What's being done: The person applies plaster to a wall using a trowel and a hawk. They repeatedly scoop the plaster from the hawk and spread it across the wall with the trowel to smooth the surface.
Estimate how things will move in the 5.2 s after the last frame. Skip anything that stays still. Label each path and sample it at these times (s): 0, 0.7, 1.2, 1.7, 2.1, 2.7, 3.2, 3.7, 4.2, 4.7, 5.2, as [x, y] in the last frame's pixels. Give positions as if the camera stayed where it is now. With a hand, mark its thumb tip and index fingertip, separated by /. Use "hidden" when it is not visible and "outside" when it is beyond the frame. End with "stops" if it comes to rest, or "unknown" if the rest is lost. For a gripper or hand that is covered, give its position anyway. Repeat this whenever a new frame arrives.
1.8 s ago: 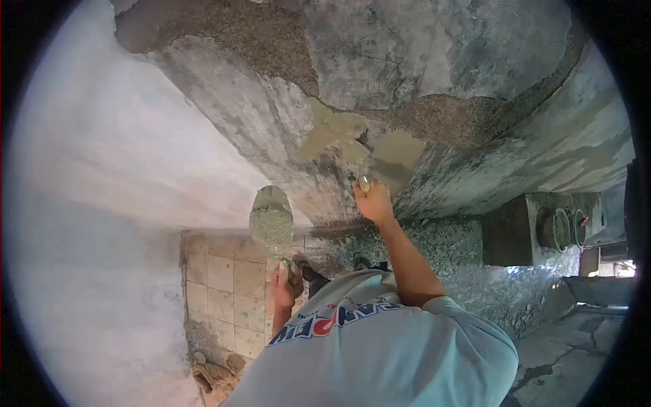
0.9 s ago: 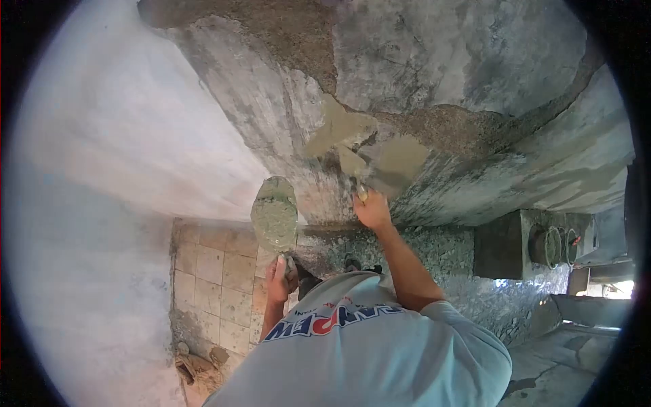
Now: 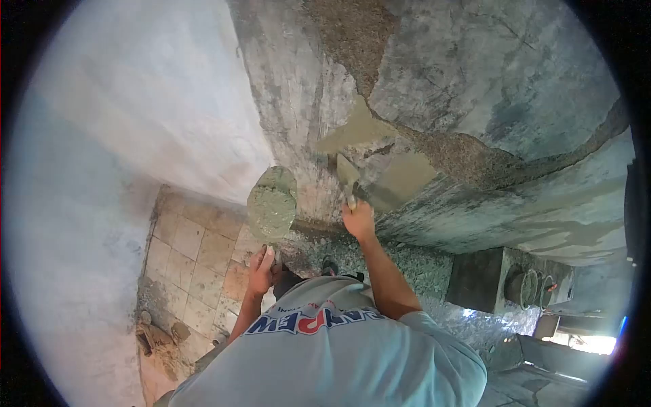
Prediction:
small pointed trowel: [348, 174] [336, 160] [351, 167] [350, 182] [410, 212] [414, 206] [432, 197] [422, 190] [410, 181] [411, 184] [397, 189]
large oval trowel (plaster hawk): [273, 202] [264, 206] [263, 212] [285, 202] [282, 206] [290, 208] [294, 203] [288, 200] [288, 204] stops
left hand: [270, 247]/[276, 258] [263, 247]/[269, 261] [262, 256]/[265, 271] [275, 246]/[277, 260] [275, 250]/[278, 263] [284, 249]/[288, 264] [285, 243]/[290, 260] [281, 241]/[284, 257] [282, 246]/[285, 261] stops
right hand: [345, 204]/[351, 205] [330, 186]/[333, 190] [348, 196]/[356, 200] [351, 209]/[358, 205] [417, 232]/[420, 229] [420, 224]/[423, 218] [435, 214]/[440, 208] [426, 216]/[429, 218] [412, 201]/[414, 203] [413, 206]/[417, 203] [399, 208]/[405, 205]

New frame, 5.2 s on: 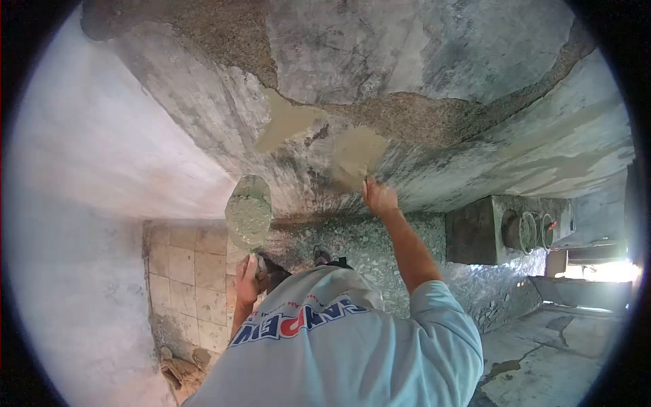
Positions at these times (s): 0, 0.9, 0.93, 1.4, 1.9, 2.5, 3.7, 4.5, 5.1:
small pointed trowel: [356, 167] [354, 173] [355, 173] [365, 149] [364, 146] [381, 150] [363, 146] [365, 142] [362, 156]
right hand: [363, 186]/[370, 181] [366, 185]/[373, 182] [368, 184]/[375, 181] [372, 171]/[381, 167] [373, 166]/[380, 165] [393, 167]/[399, 170] [376, 163]/[381, 163] [375, 161]/[384, 161] [371, 170]/[379, 167]

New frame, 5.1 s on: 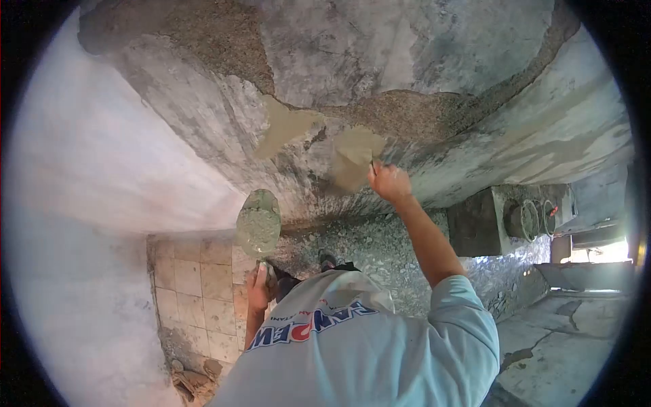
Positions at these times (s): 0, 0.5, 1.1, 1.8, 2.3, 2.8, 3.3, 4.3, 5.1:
small pointed trowel: [360, 156] [358, 183] [360, 171] [398, 131] [315, 201] [322, 178] [310, 195] [313, 131] [316, 128]
large oval trowel (plaster hawk): [258, 223] [251, 230] [247, 226] [251, 218] [261, 218] [284, 219] [281, 220] [245, 220] [250, 206]
left hand: [261, 262]/[268, 277] [255, 270]/[263, 281] [252, 264]/[261, 279] [257, 259]/[264, 271] [269, 264]/[268, 267] [279, 265]/[278, 276] [276, 267]/[275, 274] [240, 263]/[239, 270] [245, 250]/[245, 260]
right hand: [370, 169]/[377, 166] [370, 201]/[375, 195] [376, 188]/[379, 181] [403, 158]/[410, 158] [331, 220]/[331, 212] [341, 188]/[344, 182] [332, 200]/[334, 194] [319, 163]/[334, 164] [320, 155]/[331, 146]

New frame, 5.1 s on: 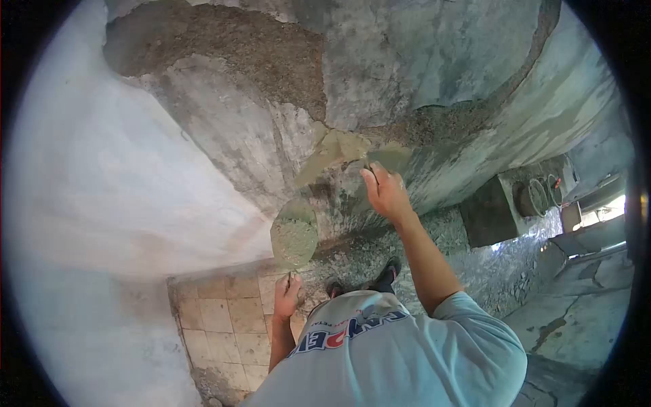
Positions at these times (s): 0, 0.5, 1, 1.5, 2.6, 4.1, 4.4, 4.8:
small pointed trowel: [355, 149] [368, 167] [354, 139] [385, 131] [377, 137] [384, 129] [377, 146] [384, 169]
large oval trowel (plaster hawk): [294, 233] [281, 250] [289, 245] [282, 246] [281, 250] [277, 256] [278, 255] [294, 248]
left hand: [296, 276]/[297, 287] [291, 290]/[292, 301] [297, 287]/[297, 296] [291, 289]/[292, 298] [292, 292]/[291, 303] [287, 295]/[288, 305] [289, 294]/[289, 303] [300, 290]/[301, 301]
right hand: [365, 174]/[370, 164] [378, 201]/[381, 192] [378, 163]/[382, 151] [405, 162]/[409, 158] [400, 162]/[404, 153] [411, 148]/[416, 140] [396, 168]/[399, 158] [395, 191]/[400, 183]

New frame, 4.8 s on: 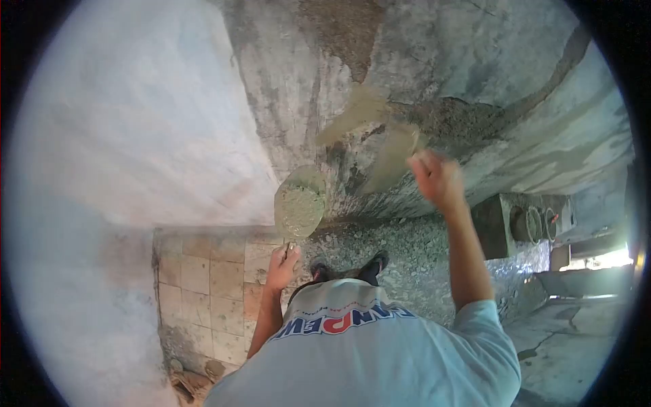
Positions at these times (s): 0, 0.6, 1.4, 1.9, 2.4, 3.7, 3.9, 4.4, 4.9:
small pointed trowel: [406, 140] [364, 186] [356, 196] [406, 125] [398, 133] [383, 122] [380, 138] [397, 145] [403, 112]
large oval trowel (plaster hawk): [300, 202] [312, 198] [318, 193] [329, 203] [326, 203] [315, 198] [312, 196] [310, 195] [305, 194]
left hand: [297, 247]/[295, 258] [306, 244]/[302, 256] [318, 233]/[322, 247] [322, 244]/[324, 255] [315, 243]/[318, 256] [307, 238]/[310, 251] [305, 236]/[307, 250] stops
right hand: [412, 162]/[417, 157] [389, 196]/[387, 189] [366, 215]/[370, 209] [414, 148]/[420, 149] [403, 154]/[402, 158] [384, 147]/[384, 151] [384, 157]/[383, 164] [399, 169]/[400, 168] [421, 134]/[426, 126]

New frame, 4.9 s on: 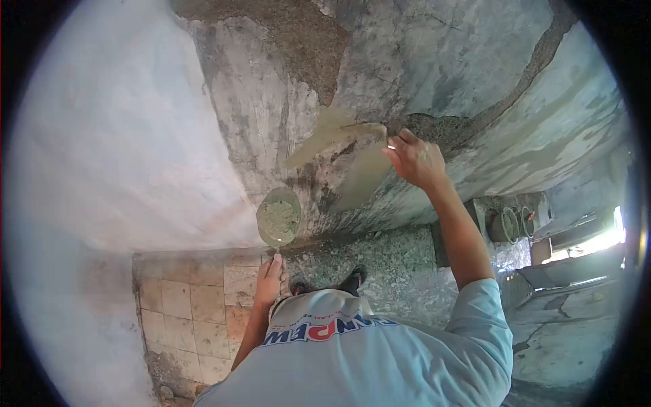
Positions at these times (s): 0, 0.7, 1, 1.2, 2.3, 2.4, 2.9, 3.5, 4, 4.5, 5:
small pointed trowel: [370, 131] [380, 131] [392, 126] [404, 136] [329, 205] [328, 207] [287, 232] [269, 221] [277, 201] [330, 178] [335, 156]
large oval trowel (plaster hawk): [279, 217] [273, 221] [277, 222] [267, 227] [277, 210] [279, 210] [246, 196] [243, 187] [256, 184] [279, 199] [255, 214]
left hand: [277, 255]/[282, 269] [271, 257]/[277, 270] [274, 261]/[280, 274] [266, 267]/[272, 278] [281, 259]/[277, 266] [283, 259]/[279, 266] [277, 239]/[274, 233] [282, 231]/[274, 218] [287, 235]/[281, 223] [289, 244]/[289, 247] [271, 257]/[271, 260]
right hand: [388, 152]/[393, 143] [398, 150]/[402, 141] [411, 145]/[417, 139] [419, 152]/[425, 150] [340, 232]/[338, 223] [340, 234]/[339, 222] [308, 255]/[310, 242] [288, 251]/[291, 238] [310, 215]/[311, 205] [350, 198]/[356, 191] [345, 180]/[353, 174]

